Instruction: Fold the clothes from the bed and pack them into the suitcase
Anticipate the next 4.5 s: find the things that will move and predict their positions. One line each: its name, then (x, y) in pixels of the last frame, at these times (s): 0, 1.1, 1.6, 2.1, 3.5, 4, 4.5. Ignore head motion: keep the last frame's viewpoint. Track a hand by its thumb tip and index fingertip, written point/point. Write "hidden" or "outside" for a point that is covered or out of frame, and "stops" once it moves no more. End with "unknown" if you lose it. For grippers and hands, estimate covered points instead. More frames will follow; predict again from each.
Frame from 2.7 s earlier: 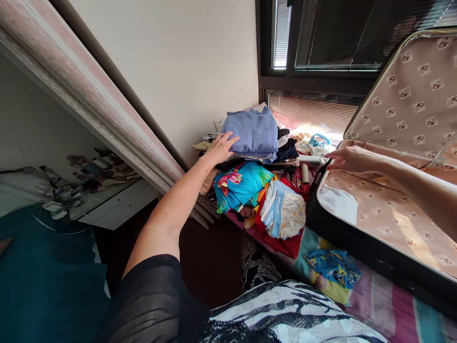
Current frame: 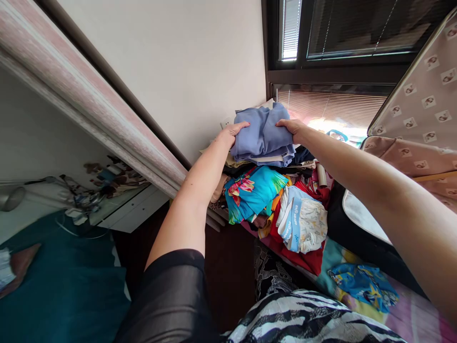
large folded blue top: (261, 131) (296, 215) stops
folded lavender-blue shorts: (273, 155) (273, 155) (269, 147) (272, 134) (383, 177) (377, 178) (373, 180)
left hand: (256, 123)/(251, 123) (286, 190)/(286, 178) (260, 141)/(243, 132) (271, 105)/(267, 97) (338, 174)/(323, 173) (314, 182)/(304, 186) (297, 192)/(293, 195)
right hand: (274, 125)/(275, 120) (313, 224)/(322, 210) (318, 245)/(314, 225) (330, 239)/(320, 225) (379, 176)/(378, 176) unknown

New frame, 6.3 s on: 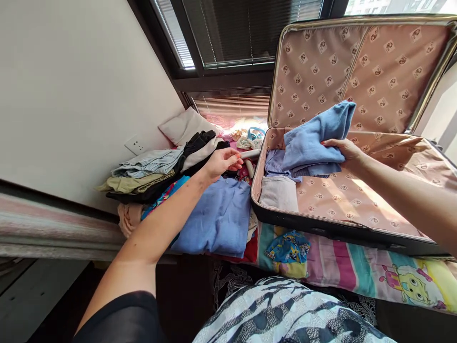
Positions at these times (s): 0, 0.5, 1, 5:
folded blue trousers: (316, 143) (319, 161) (321, 171) (321, 171)
folded pale blue-gray garment: (149, 164) (149, 164) (149, 164) (301, 189)
left hand: (247, 155)/(240, 157) (230, 175)/(226, 179) (223, 183)/(221, 186) (256, 155)/(257, 151)

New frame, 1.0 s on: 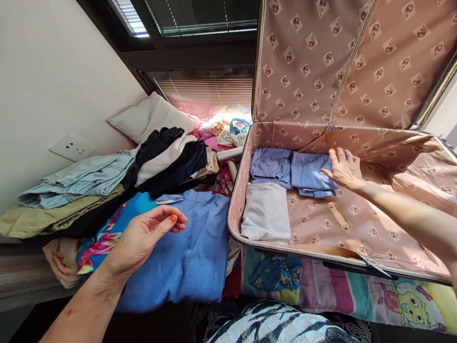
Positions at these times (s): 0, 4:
folded pale blue-gray garment: (80, 180) (295, 215)
left hand: (182, 218)/(181, 219) (211, 210)/(220, 187)
right hand: (315, 170)/(320, 152) outside/(346, 260)

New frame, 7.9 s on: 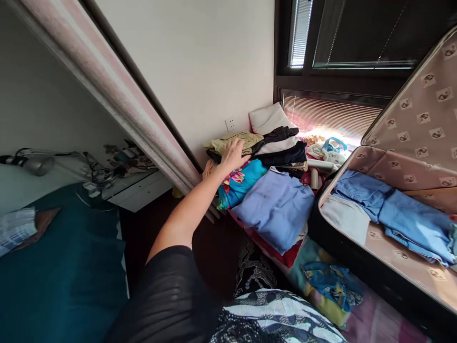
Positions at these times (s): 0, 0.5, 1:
folded khaki shorts: (234, 143) (233, 141) (224, 125)
left hand: (250, 157)/(248, 148) (231, 154)/(236, 146) (220, 120)/(214, 111)

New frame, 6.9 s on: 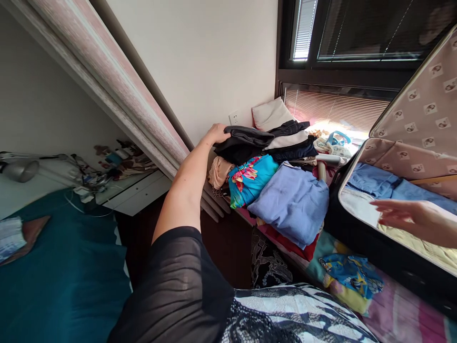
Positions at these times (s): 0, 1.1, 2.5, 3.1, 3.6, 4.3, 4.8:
folded charcoal sweatpants: (244, 141) (299, 120) outside hidden hidden hidden outside
left hand: (230, 136)/(230, 135) (252, 109)/(273, 123) unknown

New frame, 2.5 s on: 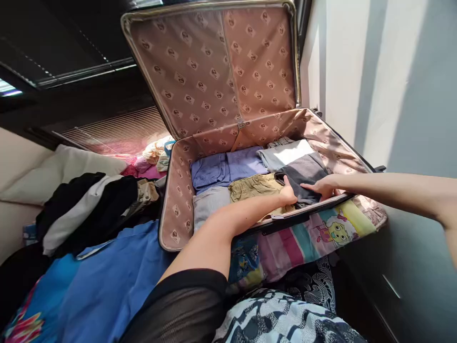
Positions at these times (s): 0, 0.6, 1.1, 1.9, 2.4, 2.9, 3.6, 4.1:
folded charcoal sweatpants: (303, 178) hidden hidden hidden (287, 185) stops
folded dark navy garment: (68, 197) (68, 197) (68, 197) (68, 197) (79, 186) outside (255, 128) (275, 147)

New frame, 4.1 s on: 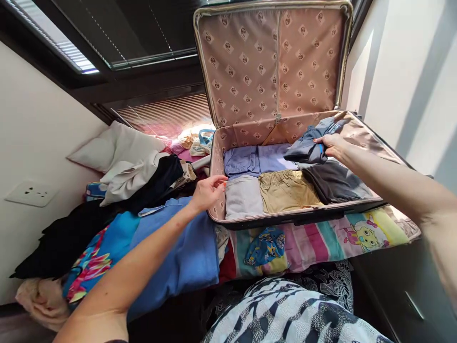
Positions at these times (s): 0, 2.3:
right hand: (311, 140)/(312, 135) (320, 137)/(316, 137)

